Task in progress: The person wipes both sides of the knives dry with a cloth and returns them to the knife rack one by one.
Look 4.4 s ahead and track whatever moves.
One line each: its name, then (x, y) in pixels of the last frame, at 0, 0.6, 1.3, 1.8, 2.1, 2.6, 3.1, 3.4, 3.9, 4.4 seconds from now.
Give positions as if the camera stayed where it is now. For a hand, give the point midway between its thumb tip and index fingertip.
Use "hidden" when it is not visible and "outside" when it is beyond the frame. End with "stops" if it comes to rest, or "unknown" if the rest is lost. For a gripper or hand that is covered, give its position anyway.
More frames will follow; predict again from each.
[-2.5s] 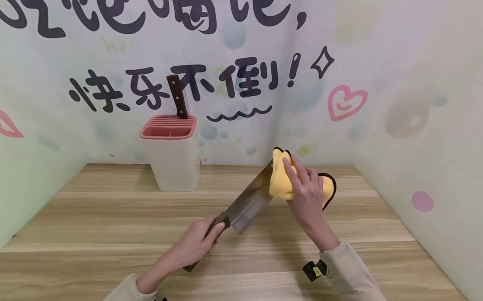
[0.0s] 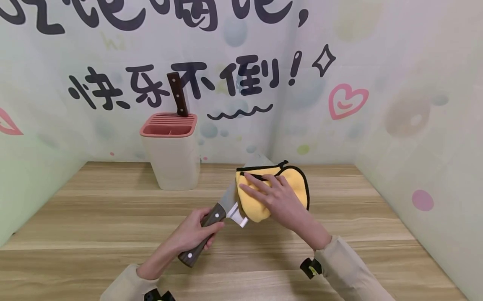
steel cleaver with dark wooden handle: (229, 201) (231, 201) (233, 203) (232, 203) (232, 204) (233, 203) (226, 203) (220, 211) (220, 211) (227, 206)
yellow cloth with black trim: (272, 191) (283, 185) (291, 181) (291, 181) (291, 183) (282, 190) (269, 199) (262, 204) (261, 203) (268, 196)
right hand: (253, 191) (263, 185) (271, 183) (273, 180) (271, 182) (260, 190) (247, 200) (240, 207) (240, 207) (249, 198)

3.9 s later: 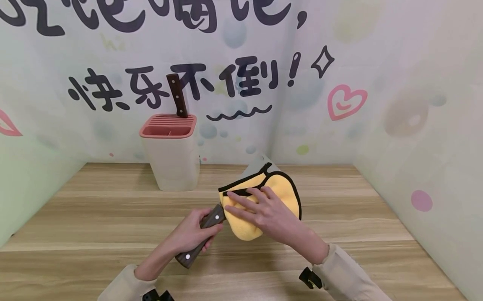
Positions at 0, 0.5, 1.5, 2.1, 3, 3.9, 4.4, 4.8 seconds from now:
steel cleaver with dark wooden handle: (219, 212) (226, 206) (231, 205) stops
yellow cloth with black trim: (260, 204) (267, 196) (282, 186) (288, 184) (284, 192) (284, 191) (293, 187) (294, 188)
right hand: (239, 207) (248, 199) (262, 187) (270, 185) (262, 193) (263, 191) (274, 187) (276, 187)

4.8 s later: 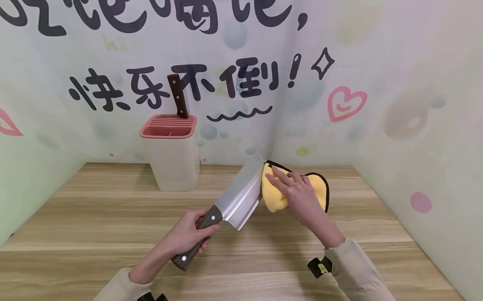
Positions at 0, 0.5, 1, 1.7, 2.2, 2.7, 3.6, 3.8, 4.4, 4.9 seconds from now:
steel cleaver with dark wooden handle: (230, 203) (231, 203) (231, 202) (227, 204) (220, 210) (220, 208) (224, 193) (223, 193) (223, 197) (227, 198)
yellow cloth with black trim: (294, 189) (289, 192) (281, 197) (270, 205) (263, 209) (263, 210) (266, 214) (265, 214) (266, 209) (274, 199)
right hand: (276, 188) (269, 189) (259, 196) (247, 204) (239, 209) (240, 210) (244, 215) (243, 214) (246, 208) (255, 197)

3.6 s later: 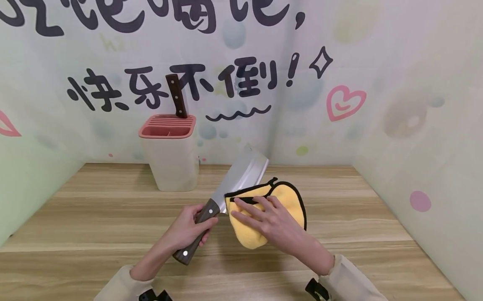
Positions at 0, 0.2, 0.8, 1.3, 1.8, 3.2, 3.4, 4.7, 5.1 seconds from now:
steel cleaver with dark wooden handle: (223, 192) (223, 192) (222, 197) (226, 198) (227, 201) (230, 204) (230, 203) (220, 206) (217, 213)
yellow cloth with black trim: (266, 213) (264, 213) (266, 207) (273, 198) (284, 190) (289, 189) (284, 192) (263, 209) (259, 209)
right hand: (244, 215) (242, 214) (245, 207) (255, 196) (265, 189) (270, 185) (263, 190) (239, 209) (236, 211)

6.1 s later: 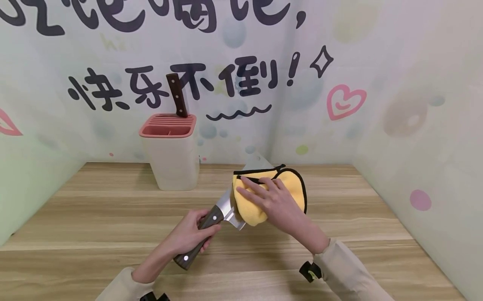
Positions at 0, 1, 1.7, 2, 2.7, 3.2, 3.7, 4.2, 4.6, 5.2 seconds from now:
yellow cloth with black trim: (270, 195) (281, 185) (287, 184) (290, 184) (292, 185) (286, 188) (286, 189) (291, 188) (288, 191) (278, 198)
right hand: (249, 197) (262, 184) (268, 186) (271, 186) (273, 186) (265, 192) (265, 191) (272, 188) (268, 192) (256, 199)

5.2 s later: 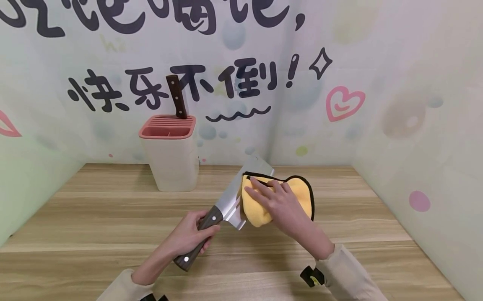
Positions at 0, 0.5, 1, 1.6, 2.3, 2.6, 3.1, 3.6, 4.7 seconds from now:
yellow cloth with black trim: (278, 199) (269, 206) (263, 210) (270, 207) (280, 193) (286, 188) (294, 185) (293, 186) (271, 207)
right hand: (255, 201) (246, 203) (241, 208) (250, 207) (261, 193) (267, 189) (276, 182) (275, 183) (250, 205)

